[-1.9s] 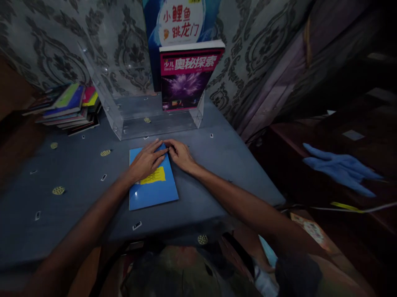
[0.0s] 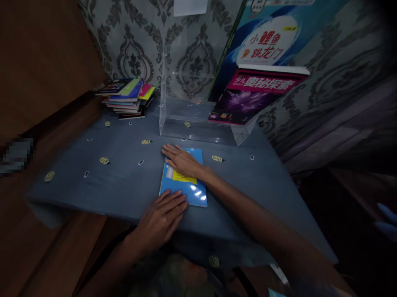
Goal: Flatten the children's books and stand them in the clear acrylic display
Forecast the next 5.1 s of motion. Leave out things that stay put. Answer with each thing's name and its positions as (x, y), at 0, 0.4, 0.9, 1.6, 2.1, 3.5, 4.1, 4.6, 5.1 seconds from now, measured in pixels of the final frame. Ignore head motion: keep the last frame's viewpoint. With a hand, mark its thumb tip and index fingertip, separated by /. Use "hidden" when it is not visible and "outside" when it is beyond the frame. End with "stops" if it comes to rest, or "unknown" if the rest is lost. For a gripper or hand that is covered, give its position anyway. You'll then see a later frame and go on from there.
left hand: (180, 215)/(193, 205) (181, 220)/(186, 218) (178, 218)/(187, 205) (168, 160)/(166, 159) (176, 150)/(177, 159) (170, 159)/(169, 150) (192, 158)/(193, 151) (197, 160)/(199, 150) (196, 159)/(199, 153)
right hand: (165, 161)/(159, 153) (160, 202)/(148, 196) (189, 209)/(181, 189) (202, 180)/(198, 170) (205, 174)/(208, 171) (196, 161)/(188, 156) (201, 158)/(196, 148) (202, 156)/(200, 147) (202, 154)/(201, 146)

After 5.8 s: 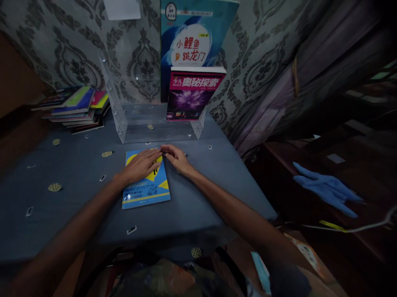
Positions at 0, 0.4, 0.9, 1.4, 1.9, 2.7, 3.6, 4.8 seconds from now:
left hand: (161, 162)/(164, 154) (162, 161)/(163, 151) (162, 168)/(165, 158) (163, 183)/(167, 169) (165, 202)/(169, 183) (169, 220)/(172, 200) (133, 222)/(135, 199) (139, 176)/(141, 164)
right hand: (164, 155)/(158, 147) (164, 153)/(155, 146) (164, 159)/(157, 154) (167, 171)/(159, 165) (170, 186)/(161, 179) (173, 208)/(162, 195) stops

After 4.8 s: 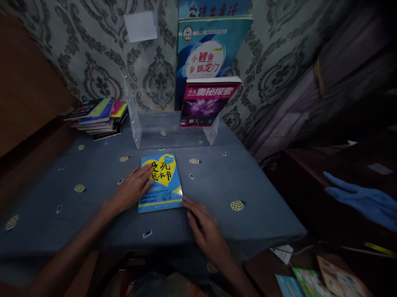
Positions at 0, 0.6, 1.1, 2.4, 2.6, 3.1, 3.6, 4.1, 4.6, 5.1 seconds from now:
blue book with yellow heart: (159, 181) (159, 181) (159, 181) (158, 181) (152, 182) (154, 185) stops
left hand: (154, 181)/(155, 169) (167, 165)/(167, 156) (180, 176)/(185, 164) (183, 214)/(189, 202) (176, 213)/(180, 211) (164, 169)/(165, 160) (171, 169)/(174, 161) (171, 169)/(174, 161) (169, 189)/(173, 174) (160, 219)/(167, 194)
right hand: (189, 214)/(179, 203) (189, 214)/(179, 202) (189, 214)/(178, 202) (176, 161)/(169, 153) (178, 161)/(171, 154) (180, 160)/(173, 154) (181, 160)/(175, 154) (181, 161)/(173, 157) (178, 163)/(172, 160) (177, 164)/(171, 162)

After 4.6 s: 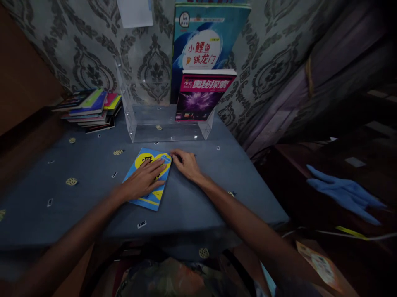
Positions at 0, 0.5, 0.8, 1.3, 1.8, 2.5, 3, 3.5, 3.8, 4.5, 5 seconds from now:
left hand: (164, 182)/(168, 167) (154, 210)/(162, 186) (167, 202)/(168, 184) (168, 197)/(168, 184) (170, 202)/(168, 184) (171, 195)/(172, 169) (161, 163)/(161, 151) (143, 154)/(144, 148) (142, 154)/(143, 147) (135, 148)/(135, 142) (146, 158)/(142, 153)
right hand: (173, 156)/(167, 154) (172, 158)/(166, 155) (169, 160)/(163, 157) (167, 174)/(162, 165) (167, 201)/(161, 170) (167, 203)/(164, 163) (169, 204)/(165, 165) (160, 177)/(162, 155) (156, 165)/(160, 151) (154, 184)/(158, 166) (154, 184)/(160, 166)

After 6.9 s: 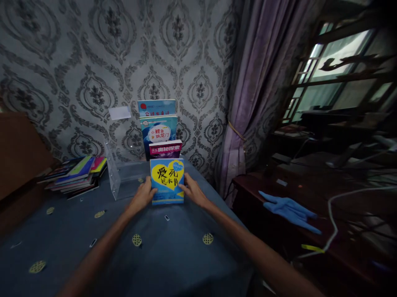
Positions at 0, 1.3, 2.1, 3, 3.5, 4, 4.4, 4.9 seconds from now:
blue book with yellow heart: (167, 181) (166, 154) stops
left hand: (157, 188)/(155, 182) (156, 160)/(151, 157) (154, 159)/(152, 157) unknown
right hand: (178, 184)/(178, 181) (180, 158)/(177, 151) (180, 157)/(175, 157) (163, 187)/(155, 183) (114, 238)/(104, 241) (109, 240)/(98, 248) stops

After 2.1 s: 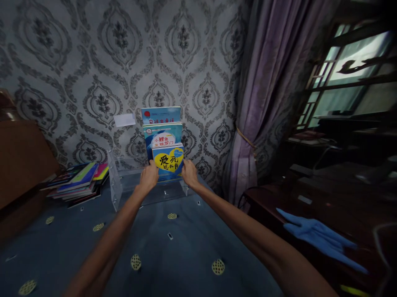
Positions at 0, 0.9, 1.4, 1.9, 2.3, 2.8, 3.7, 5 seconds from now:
dark book with colorful pictures: (61, 177) (61, 177) (61, 177) (61, 177) (68, 175) (68, 173) (82, 246) (136, 259)
right hand: (184, 167)/(179, 166) (165, 199)/(157, 194) (110, 258)/(98, 262) (105, 260)/(92, 269) (105, 259)/(92, 270) (106, 259)/(92, 269) (126, 237)/(119, 239) (135, 235)/(127, 232)

